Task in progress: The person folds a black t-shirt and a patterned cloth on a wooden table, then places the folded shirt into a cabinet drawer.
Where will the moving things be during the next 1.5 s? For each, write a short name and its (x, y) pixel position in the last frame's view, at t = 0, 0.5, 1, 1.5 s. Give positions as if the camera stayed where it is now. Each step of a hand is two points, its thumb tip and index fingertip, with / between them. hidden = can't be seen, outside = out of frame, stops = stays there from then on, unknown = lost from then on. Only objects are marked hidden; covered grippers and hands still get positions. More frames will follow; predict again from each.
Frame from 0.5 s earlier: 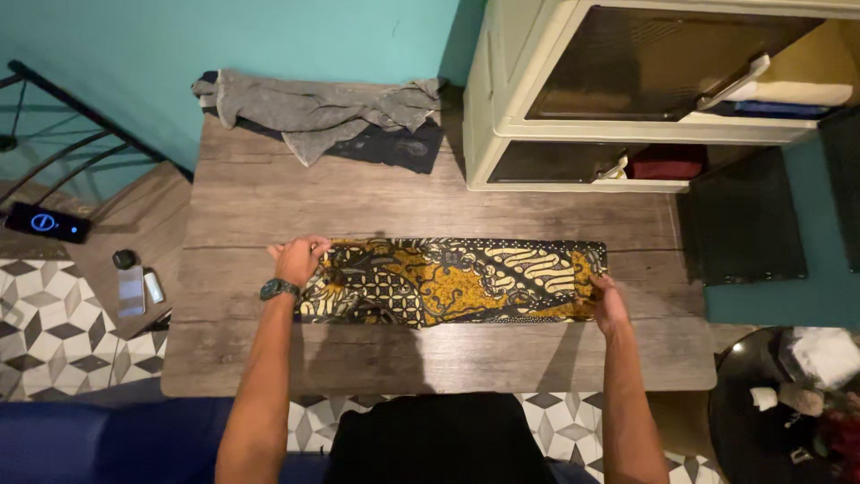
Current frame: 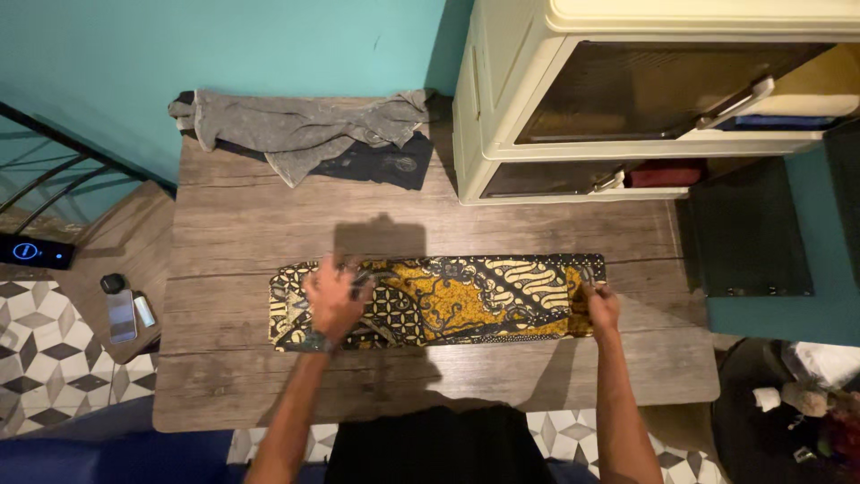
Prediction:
left hand: (371, 286)/(356, 259) (394, 314)/(373, 278) (359, 289)/(336, 265) (421, 313)/(414, 286)
right hand: (582, 278)/(578, 281) (578, 274)/(580, 279) (570, 275)/(589, 267) (561, 282)/(592, 269)

